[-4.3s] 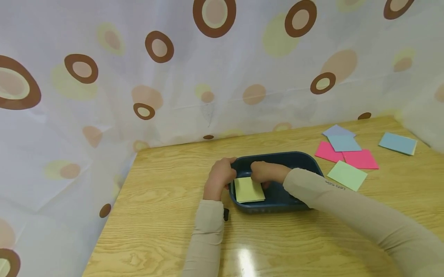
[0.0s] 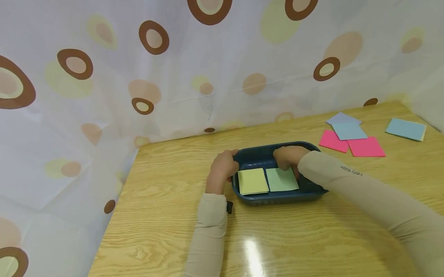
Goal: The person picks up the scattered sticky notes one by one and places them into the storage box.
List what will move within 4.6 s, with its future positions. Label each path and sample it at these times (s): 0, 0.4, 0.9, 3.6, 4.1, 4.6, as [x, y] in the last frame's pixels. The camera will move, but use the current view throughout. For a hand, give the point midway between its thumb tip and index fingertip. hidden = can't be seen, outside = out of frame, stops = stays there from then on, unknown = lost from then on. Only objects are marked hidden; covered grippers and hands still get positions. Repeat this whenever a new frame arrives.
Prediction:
blue sticky note: [406, 129] [406, 129] [406, 129] hidden [398, 129] [397, 134]

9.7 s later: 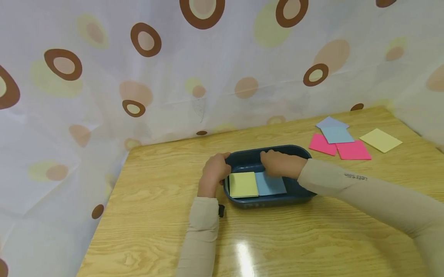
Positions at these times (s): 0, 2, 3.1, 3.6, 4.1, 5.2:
pale yellow sticky note: [381, 140] [377, 138] [362, 124] [322, 120] [283, 158] [271, 182]
right hand: [266, 162] [378, 143] [372, 116] [330, 113] [289, 147] [273, 169]

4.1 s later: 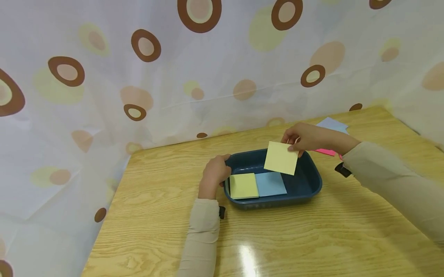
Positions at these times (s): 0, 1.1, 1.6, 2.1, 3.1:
pale yellow sticky note: [282, 158] [271, 183] stops
right hand: [287, 147] [272, 169] [273, 170] [271, 170] [290, 122]

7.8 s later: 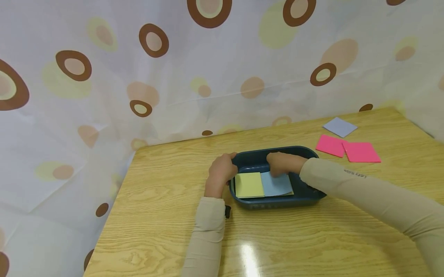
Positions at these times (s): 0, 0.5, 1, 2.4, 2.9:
right hand: [274, 165] [276, 167] [277, 169] [331, 131] unknown

